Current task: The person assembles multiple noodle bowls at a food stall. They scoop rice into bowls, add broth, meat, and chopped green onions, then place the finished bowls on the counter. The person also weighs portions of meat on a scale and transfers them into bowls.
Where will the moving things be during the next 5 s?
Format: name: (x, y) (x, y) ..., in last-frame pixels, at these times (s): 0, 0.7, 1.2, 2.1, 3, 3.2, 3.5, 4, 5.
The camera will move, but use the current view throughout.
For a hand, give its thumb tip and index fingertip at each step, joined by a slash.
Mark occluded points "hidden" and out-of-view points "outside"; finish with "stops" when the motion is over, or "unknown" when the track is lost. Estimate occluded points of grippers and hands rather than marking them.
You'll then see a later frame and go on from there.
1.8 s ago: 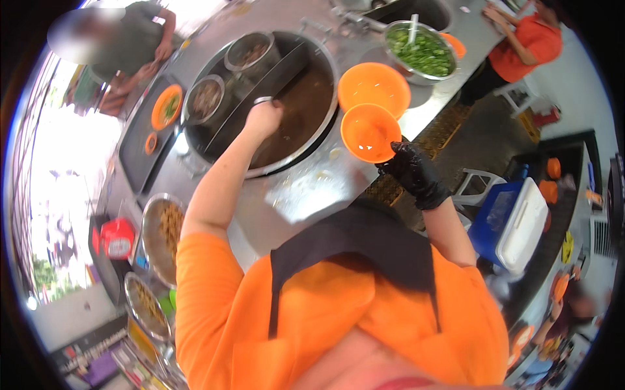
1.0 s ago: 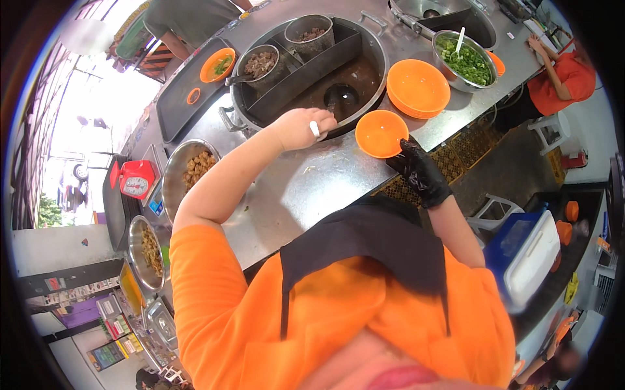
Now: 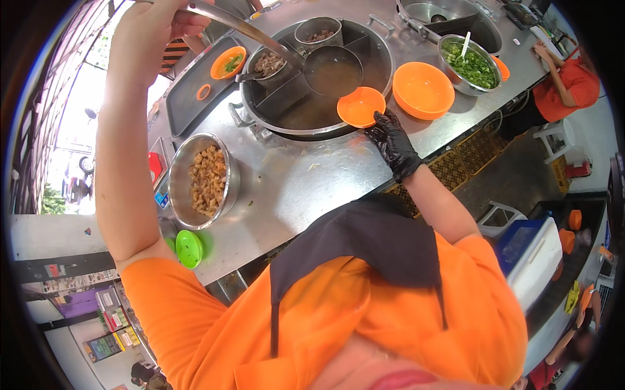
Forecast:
small orange bowl: (361, 107) (360, 110) (366, 116) (486, 112) (506, 96) (507, 96) (506, 95) (504, 89) (496, 73)
long metal ladle: (266, 41) (247, 59) (278, 82) (324, 100) stops
white spoon: (465, 45) (465, 45) (465, 45) (465, 45) (464, 55) (456, 50) (460, 65) (468, 59) (443, 51)
left hand: outside (210, 46)/(234, 39) (266, 74)/(272, 72) (283, 111)/(298, 102) (450, 54)/(457, 50) (442, 51)/(443, 49) (452, 62)/(450, 66) (462, 56)/(460, 57) (490, 84)/(514, 66)
right hand: (378, 115)/(378, 107) (377, 117)/(377, 110) (384, 125)/(380, 115) (501, 135)/(495, 125) (520, 110)/(512, 103) (522, 110)/(513, 104) (521, 109)/(513, 102) (519, 104)/(511, 100) (505, 85)/(495, 77)

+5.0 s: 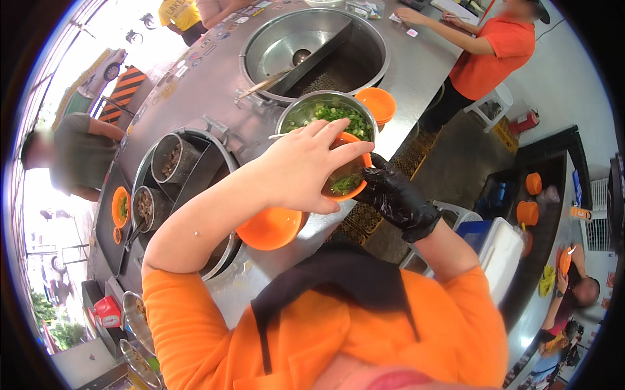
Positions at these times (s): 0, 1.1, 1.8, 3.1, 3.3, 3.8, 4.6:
small orange bowl: (344, 168) (100, 262) (116, 251) (113, 256) stops
large orange bowl: (270, 224) (270, 224) (270, 224) (271, 206) (242, 207) stops
white cooler lid: (501, 257) (501, 257) (501, 257) (487, 264) (487, 260) (496, 259) (497, 259)
left hand: (332, 199)/(370, 145) (108, 272)/(92, 247) (118, 246)/(101, 236) (254, 214)/(252, 205) (218, 214)/(223, 203) (219, 224)/(223, 212) (218, 225)/(225, 213)
right hand: (367, 168)/(357, 151) (250, 296)/(249, 281) (421, 260)/(418, 244) (474, 295)/(469, 290) (475, 292)/(470, 287) (477, 289)/(473, 284) (477, 287)/(472, 282)

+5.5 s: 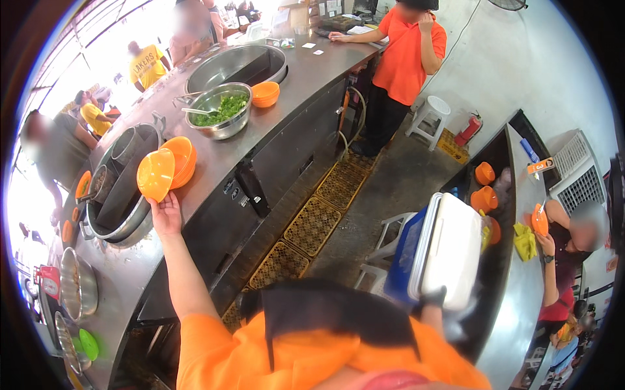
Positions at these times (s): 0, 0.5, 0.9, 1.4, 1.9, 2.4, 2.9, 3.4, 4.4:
large orange bowl: (156, 175) (153, 178) (205, 166) (318, 213) (308, 220) (343, 192) (443, 250) (443, 282) (439, 288)
white cooler lid: (452, 251) (452, 250) (451, 253) (455, 250) (461, 247) (452, 275) (488, 267) (475, 263) (468, 264)
yellow rice scoop: hidden hidden hidden hidden hidden hidden (451, 248) (406, 285) (419, 233)
left hand: (149, 199)/(154, 190) (147, 203)/(150, 193) (187, 196)/(192, 178) (319, 205)/(313, 207) (310, 210)/(304, 210) (348, 183)/(343, 182) (447, 219)/(452, 226) (404, 288)/(396, 283) (411, 229)/(409, 226)
right hand: (436, 287)/(430, 284) (441, 289)/(435, 286) (444, 287)/(438, 283) (459, 263)/(454, 262) (472, 247)/(467, 248) (470, 296)/(467, 293) (472, 278)/(466, 273) (462, 292)/(472, 274) (453, 294)/(470, 291)

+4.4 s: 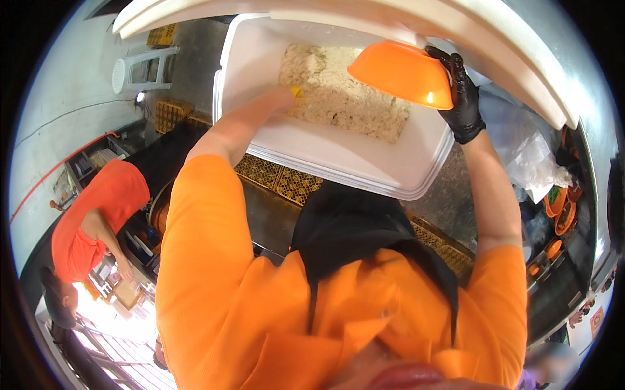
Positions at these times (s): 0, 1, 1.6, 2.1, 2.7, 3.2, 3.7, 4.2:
large orange bowl: (402, 74) (403, 69) (395, 69) (392, 70) (393, 73) (367, 70) (346, 69) (355, 45)
white cooler lid: (356, 19) (373, 22) (361, 25) (366, 19) (374, 21) (324, 81) (339, 2) outside
yellow rice scoop: (295, 93) hidden (381, 120) (354, 112) (389, 127) (370, 112) (310, 73) hidden
left hand: (290, 107)/(286, 107) (406, 82)/(411, 70) (385, 130)/(392, 120) (345, 133)/(345, 134) (376, 135)/(376, 132) (345, 139)/(344, 135) (309, 103)/(299, 57) (301, 137)/(269, 123)
right hand: (430, 79)/(439, 51) (432, 76)/(448, 51) (425, 78)/(427, 50) (420, 80)/(420, 53) (420, 84)/(415, 54) (413, 80)/(404, 54) (359, 24)/(346, 36) (366, 10)/(348, 23)

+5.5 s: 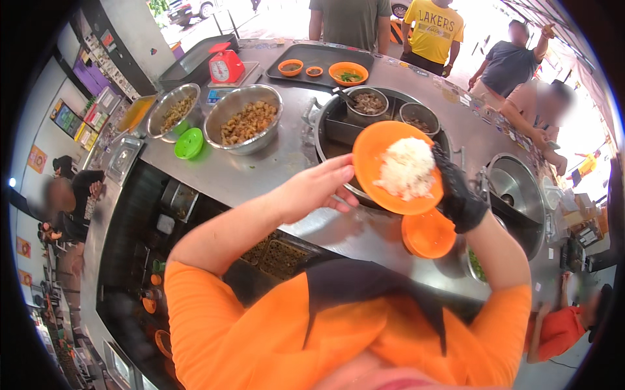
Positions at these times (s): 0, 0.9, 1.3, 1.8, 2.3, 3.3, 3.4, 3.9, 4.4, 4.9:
long metal ladle: hidden (391, 197) (391, 197) (391, 197) (391, 197) (391, 197) (391, 197) (391, 197) (387, 162) (372, 164)
large orange bowl: (398, 167) (333, 50) (329, 57) (332, 56) stops
small orange bowl: (508, 273) (508, 273) (508, 273) (508, 273) (503, 279) (513, 275) (516, 272) (511, 268) (538, 284) (410, 221)
left hand: (347, 169)/(356, 162) (322, 48)/(326, 47) (328, 51)/(331, 51) (375, 54)/(378, 54) (516, 257)/(518, 255) (506, 262)/(506, 260) (512, 261)/(512, 258) (445, 182)/(444, 182) (393, 154)/(393, 154) (368, 175)/(368, 175)
right hand: (435, 147)/(410, 149) (468, 215)/(467, 208) (477, 345)/(479, 338) (506, 291)/(505, 302) (502, 285)/(502, 288) (506, 281)/(507, 281) (508, 279)/(511, 277) (509, 288)/(516, 271) (529, 309)/(527, 303) (417, 252)/(411, 242)

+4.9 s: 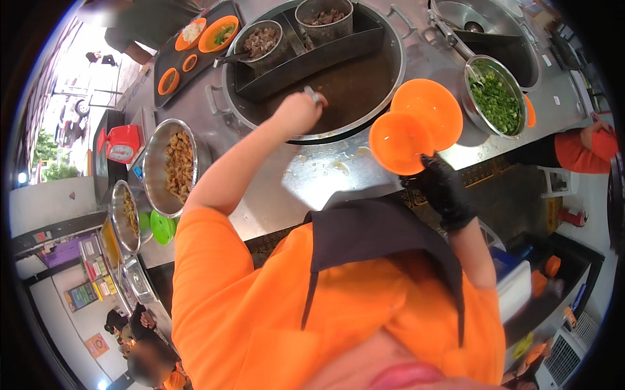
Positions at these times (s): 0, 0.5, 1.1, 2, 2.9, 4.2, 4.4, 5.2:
long metal ladle: (311, 96) (314, 125) (269, 45) (94, 80) (304, 120) hidden hidden hidden
white spoon: (475, 74) (475, 74) (475, 74) (475, 74) (475, 74) (484, 79) (475, 91) (490, 95)
small orange bowl: (401, 142) (363, 163) (359, 148) (328, 58) (374, 76) (550, 138) (549, 132) (549, 126)
left hand: (318, 107)/(319, 107) (293, 165)/(310, 153) outside (51, 88)/(76, 54) (307, 127)/(307, 122) (473, 76)/(471, 74) (471, 81)/(466, 80) (487, 92)/(485, 93)
right hand: (429, 155)/(415, 145) (390, 163)/(381, 149) (385, 146)/(381, 135) (351, 59)/(351, 51) (395, 86)/(392, 78) (534, 165)/(526, 153) (535, 160)/(527, 149) (535, 149)/(524, 137)

